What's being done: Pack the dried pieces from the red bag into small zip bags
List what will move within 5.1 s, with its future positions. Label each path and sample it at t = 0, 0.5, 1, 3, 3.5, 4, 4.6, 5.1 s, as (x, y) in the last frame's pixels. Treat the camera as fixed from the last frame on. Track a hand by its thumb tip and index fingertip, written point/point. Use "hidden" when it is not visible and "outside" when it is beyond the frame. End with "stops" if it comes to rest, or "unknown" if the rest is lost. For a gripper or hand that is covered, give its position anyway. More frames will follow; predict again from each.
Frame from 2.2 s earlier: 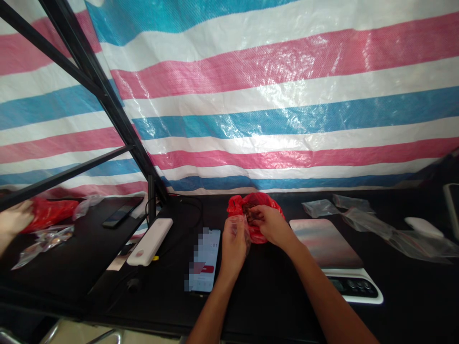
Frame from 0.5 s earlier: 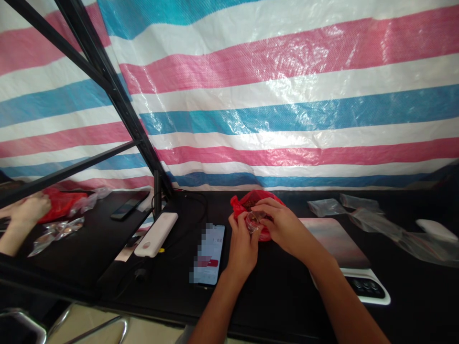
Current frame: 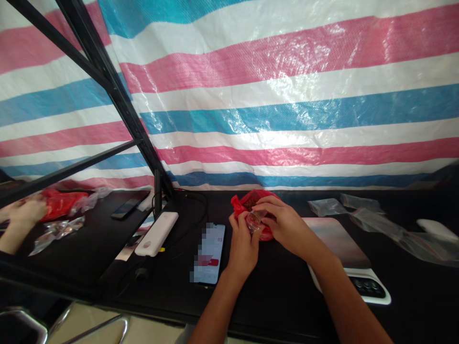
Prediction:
small clear zip bag: (252, 225) (253, 224) (239, 218) (244, 219) (240, 220) (240, 219) (240, 218) (244, 221)
small clear plastic scoop cup: (260, 216) (259, 217) (265, 210) (260, 211) (260, 213) (256, 212) (257, 207) (251, 213)
left hand: (257, 227)/(252, 215) (257, 228)/(253, 215) (247, 218)/(237, 208) (252, 225)/(246, 222) (247, 226)/(245, 224) (250, 225)/(245, 222) (249, 215)/(246, 212) (252, 219)/(249, 214)
right hand: (265, 217)/(251, 212) (264, 219)/(248, 214) (261, 210)/(256, 201) (263, 218)/(259, 206) (268, 213)/(255, 203) (260, 219)/(249, 205) (261, 211)/(256, 197) (257, 215)/(239, 205)

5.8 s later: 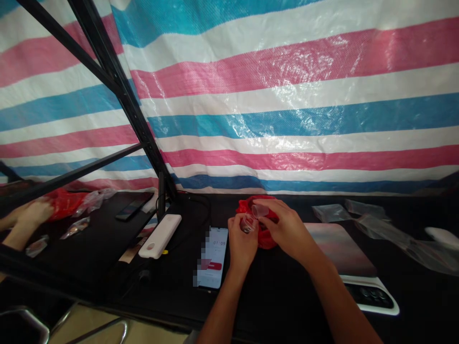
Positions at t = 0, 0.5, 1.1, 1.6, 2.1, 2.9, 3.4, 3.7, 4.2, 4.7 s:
small clear plastic scoop cup: (260, 210) (261, 217) (259, 217) (259, 217) (258, 210) (251, 215) (269, 208) hidden hidden hidden
left hand: (253, 222)/(251, 218) (250, 229)/(246, 228) (248, 226)/(241, 224) (248, 224)/(242, 223) (250, 219)/(247, 218) (252, 223)/(248, 217) (249, 220)/(247, 218) (247, 220)/(246, 218) (247, 221)/(246, 218) (245, 220)/(243, 216)
right hand: (263, 215)/(253, 202) (267, 221)/(257, 208) (261, 224)/(252, 209) (259, 219)/(254, 207) (263, 215)/(256, 202) (255, 218)/(244, 209) (265, 209)/(262, 200) (305, 209)/(302, 207) (329, 297)/(313, 295) (274, 228)/(266, 223)

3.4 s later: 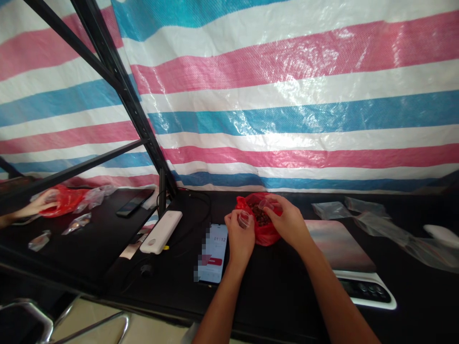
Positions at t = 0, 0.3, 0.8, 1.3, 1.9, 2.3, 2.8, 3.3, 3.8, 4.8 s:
small clear zip bag: (243, 220) (243, 220) (243, 220) (243, 220) (262, 228) (333, 239) (337, 246) (337, 246) (337, 246) (298, 212)
left hand: (249, 217)/(248, 215) (248, 217)/(247, 215) (248, 218)/(246, 215) (246, 217)/(244, 213) (272, 230)/(262, 217) (299, 253)/(287, 216) (296, 263)/(307, 269) (294, 262)/(305, 269) (294, 261)/(305, 269) (295, 262)/(301, 263)
right hand: (265, 207)/(263, 197) (306, 207)/(303, 205) (328, 293)/(312, 290) (275, 225)/(266, 220) (272, 236)/(270, 233) (337, 219)/(334, 223) (374, 221)/(364, 220) (389, 220)/(375, 220) (372, 222)/(363, 223) (298, 219)/(298, 200)

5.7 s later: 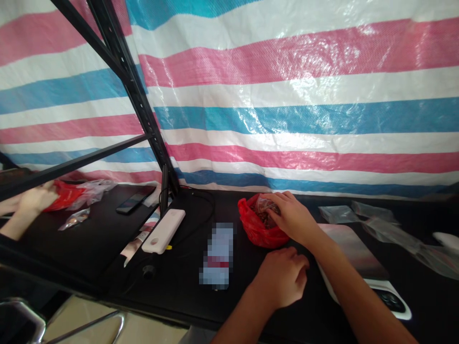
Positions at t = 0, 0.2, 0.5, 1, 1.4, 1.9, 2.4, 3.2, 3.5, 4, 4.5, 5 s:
small clear zip bag: (266, 205) (268, 208) (274, 204) (342, 213) (354, 237) (353, 243) (353, 243) (351, 242) (308, 228) (291, 241) (291, 243) (294, 246)
left hand: (302, 270)/(306, 269) (302, 269)/(306, 270) (301, 269)/(307, 270) (299, 267)/(310, 272) (300, 265)/(310, 272) (301, 266)/(311, 272) (301, 266)/(311, 272) (305, 263)/(316, 269) (303, 236)/(297, 225) (284, 224)/(286, 228) (281, 224)/(284, 235) (286, 227)/(290, 236)
right hand: (270, 209)/(260, 198) (273, 210)/(262, 199) (278, 208)/(271, 195) (351, 209)/(342, 197) (353, 238)/(346, 226) (409, 225)/(395, 220) (407, 228)/(397, 223) (342, 241)/(338, 225) (309, 235)/(309, 219) (301, 229)/(292, 230) (298, 233)/(291, 235) (296, 233)/(292, 237)

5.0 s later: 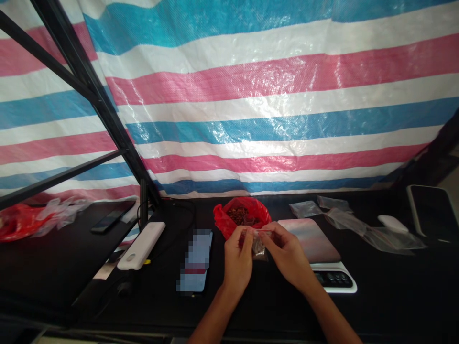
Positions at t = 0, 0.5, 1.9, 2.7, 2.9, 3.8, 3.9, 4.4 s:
small clear zip bag: (258, 244) (263, 241) (261, 242) (295, 216) (298, 197) (276, 212) stops
small clear zip bag: (306, 209) (306, 209) (306, 209) (306, 209) (306, 209) (273, 236) (270, 239) (263, 237)
left hand: (251, 227)/(257, 235) (260, 231)/(262, 233) (257, 233)/(261, 238) (253, 234)/(259, 219) (246, 233)/(256, 224) (285, 258)/(260, 216) (277, 249)/(263, 219) (265, 241)/(263, 225)
right hand: (258, 231)/(259, 235) (261, 229)/(261, 233) (260, 234)/(261, 237) (300, 202)/(299, 203) (290, 192)/(290, 192) (274, 228)/(271, 218) (267, 236)/(264, 225) (267, 228)/(264, 222)

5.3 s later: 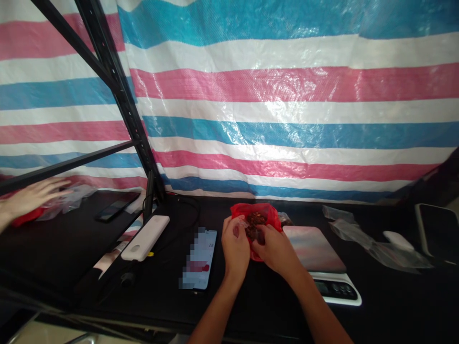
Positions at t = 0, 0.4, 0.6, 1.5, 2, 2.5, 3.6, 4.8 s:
small clear zip bag: (239, 229) (237, 230) (233, 227) (230, 227) (244, 227) (253, 227) (248, 232) (239, 232)
small clear plastic scoop cup: hidden hidden hidden (250, 222) (256, 220) (260, 223) (257, 227) (255, 218)
left hand: (240, 223)/(246, 217) (236, 225)/(246, 222) (233, 225)/(238, 218) (233, 221)/(223, 212) (247, 227)/(242, 213) (255, 235)/(249, 210) (255, 235)/(251, 218) (239, 223)/(245, 228)
right hand: (256, 238)/(255, 229) (269, 219)/(261, 214) (266, 221)/(257, 218) (254, 229)/(246, 216) (259, 227)/(257, 214) (261, 231)/(255, 218) (265, 230)/(251, 220) (262, 221)/(252, 213)

